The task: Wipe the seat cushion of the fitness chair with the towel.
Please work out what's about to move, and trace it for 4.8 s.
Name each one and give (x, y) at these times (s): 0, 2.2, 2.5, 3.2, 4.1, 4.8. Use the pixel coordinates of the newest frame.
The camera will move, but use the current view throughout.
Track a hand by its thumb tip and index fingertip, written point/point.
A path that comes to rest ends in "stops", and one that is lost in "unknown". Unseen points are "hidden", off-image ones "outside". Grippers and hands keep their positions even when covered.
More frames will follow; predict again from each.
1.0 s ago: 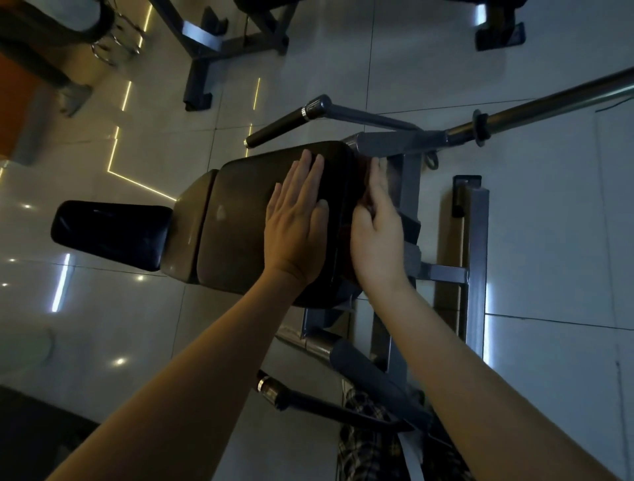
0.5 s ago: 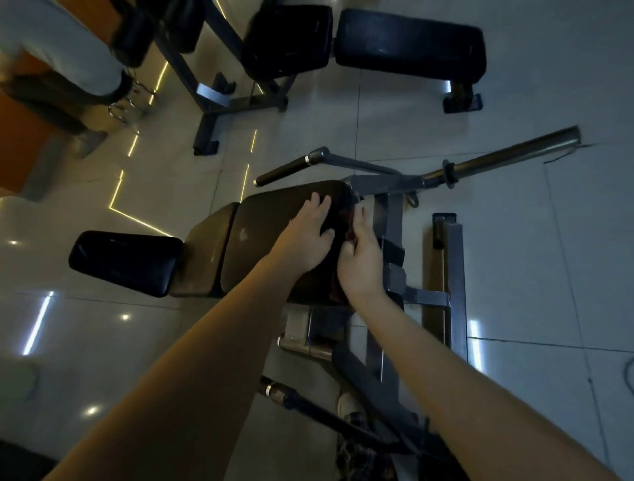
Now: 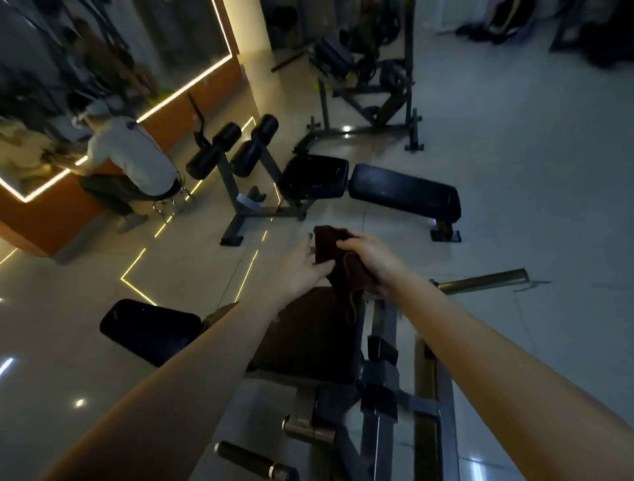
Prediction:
dark red towel: (344, 266) (310, 206) (330, 308) (307, 348) (289, 315) (289, 316)
right hand: (339, 243)/(328, 238) (267, 182)/(282, 178) (330, 304)/(338, 290) (312, 358)/(297, 333) (291, 318)/(285, 299) (279, 314)/(276, 295)

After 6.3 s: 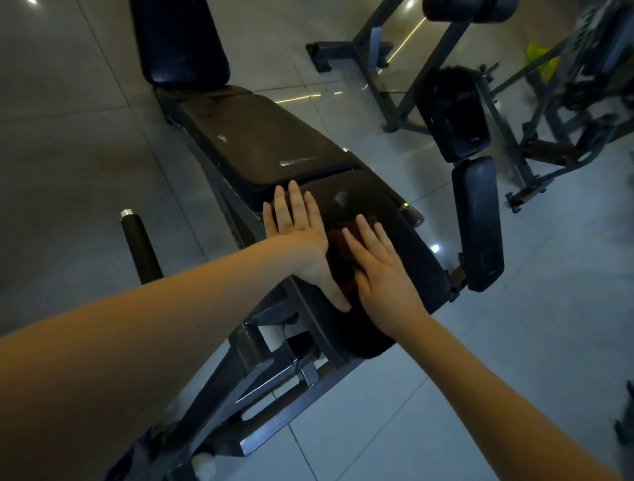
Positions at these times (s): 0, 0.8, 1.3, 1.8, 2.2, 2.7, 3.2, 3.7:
dark red towel: (345, 253) (349, 249) (325, 199) (337, 218) (335, 212) (334, 226) (336, 211) (332, 198)
left hand: (339, 303)/(304, 193) (331, 280)/(303, 189) (349, 305)/(304, 190) (325, 242)/(303, 187) (323, 223)/(302, 186) (328, 278)/(301, 191) (330, 270)/(305, 191) (333, 288)/(304, 191)
right hand: (353, 261)/(343, 222) (359, 260)/(345, 226) (336, 195)/(330, 168) (338, 226)/(336, 183) (327, 206)/(356, 179) (338, 220)/(337, 186) (342, 207)/(337, 177) (338, 186)/(340, 159)

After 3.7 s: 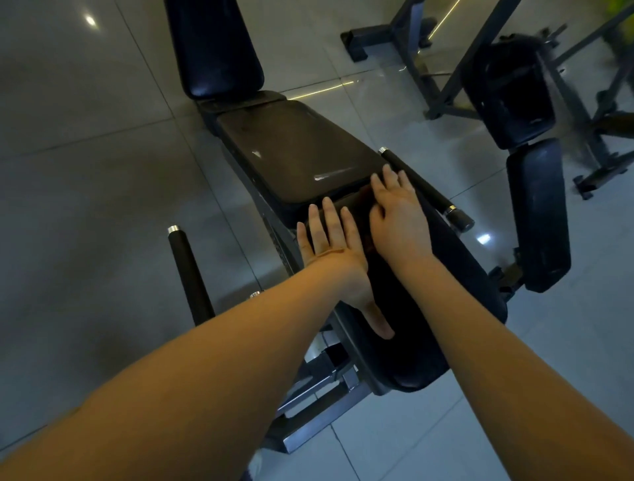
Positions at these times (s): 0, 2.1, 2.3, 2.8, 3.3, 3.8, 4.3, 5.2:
dark red towel: (368, 211) (362, 214) (387, 293) (360, 209) (374, 264) (355, 269) (323, 244) (317, 251)
left hand: (371, 310)/(338, 207) (361, 281)/(336, 203) (363, 286)/(336, 203) (384, 331)/(342, 208) (356, 267)/(337, 202) (353, 281)/(327, 201) (327, 287)/(308, 195) (301, 294)/(309, 197)
right hand: (375, 199)/(376, 169) (373, 207)/(367, 173) (395, 282)/(375, 242) (373, 196)/(365, 168) (387, 246)/(371, 204) (355, 251)/(348, 219) (333, 229)/(322, 193) (322, 227)/(311, 197)

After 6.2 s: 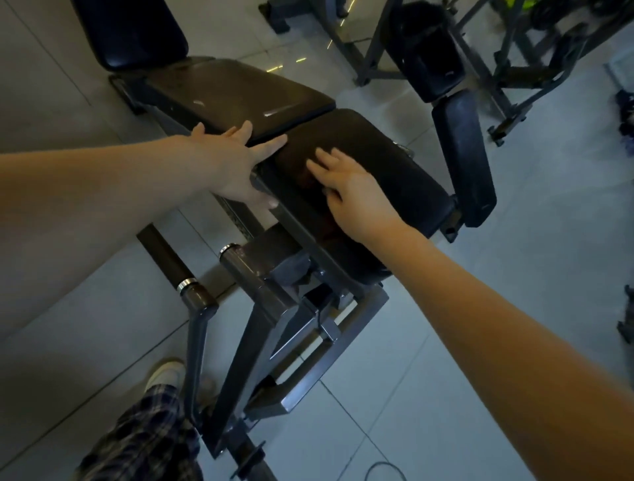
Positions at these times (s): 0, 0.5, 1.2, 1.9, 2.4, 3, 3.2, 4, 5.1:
dark red towel: (319, 198) (359, 240) (342, 244) (327, 222) (304, 211) (332, 237) (316, 214) (353, 246) (339, 233)
left hand: (279, 203)/(285, 132) (336, 171)/(361, 147) (343, 193)/(380, 196) (339, 196)/(378, 205) (336, 198)/(377, 206) (345, 201)/(383, 206) (340, 199)/(372, 209) (300, 185)/(345, 205) (321, 189)/(349, 206)
right hand: (328, 182)/(309, 149) (368, 231)/(350, 200) (361, 239)/(373, 208) (333, 232)/(358, 274) (312, 222)/(332, 263) (333, 247)/(354, 284) (312, 219)/(334, 251) (354, 263)/(378, 296) (334, 251)/(355, 284)

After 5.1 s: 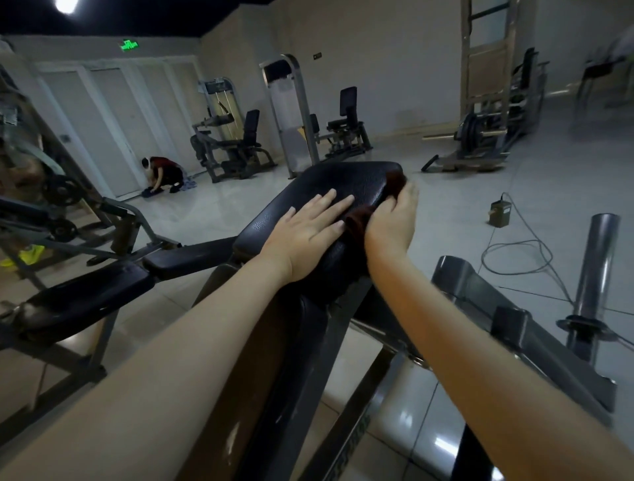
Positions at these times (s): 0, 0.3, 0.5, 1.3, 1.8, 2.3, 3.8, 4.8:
dark red towel: (369, 213) (339, 258) (358, 226) (339, 247) (384, 193) (361, 220) (239, 292) (253, 298)
left hand: (339, 220)/(350, 194) (338, 220)/(349, 193) (340, 218)/(349, 193) (338, 221)/(348, 193) (340, 218)/(351, 193) (338, 218)/(350, 191) (277, 381)/(193, 333) (276, 380)/(194, 335)
right hand: (393, 199)/(414, 180) (359, 243)/(383, 213) (385, 206)/(404, 183) (358, 237)/(380, 206) (401, 184)/(417, 165) (381, 209)/(396, 180) (213, 275)/(186, 264) (216, 282)/(190, 276)

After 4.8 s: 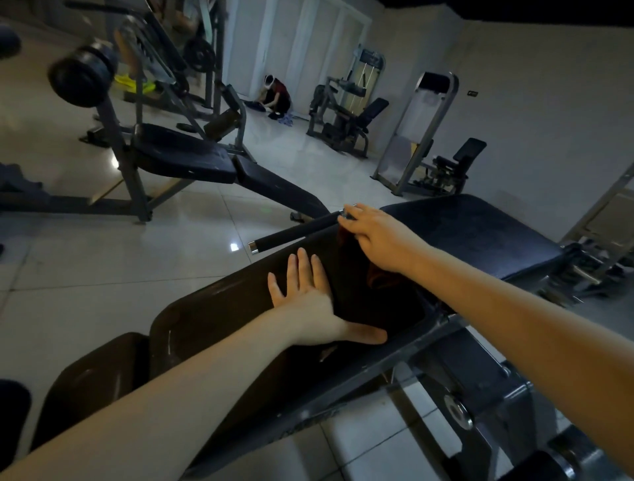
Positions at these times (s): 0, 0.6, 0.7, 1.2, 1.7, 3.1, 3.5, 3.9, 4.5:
dark red towel: (372, 262) (390, 287) (373, 285) (372, 278) (337, 239) (380, 302) (339, 245) (377, 297) (333, 247)
right hand: (357, 230)/(337, 210) (352, 272)/(341, 220) (345, 290)/(338, 238) (355, 291)/(342, 253) (325, 237)/(317, 215) (376, 321)/(366, 303) (331, 236)/(318, 217) (372, 309)/(362, 294) (330, 230)/(326, 208)

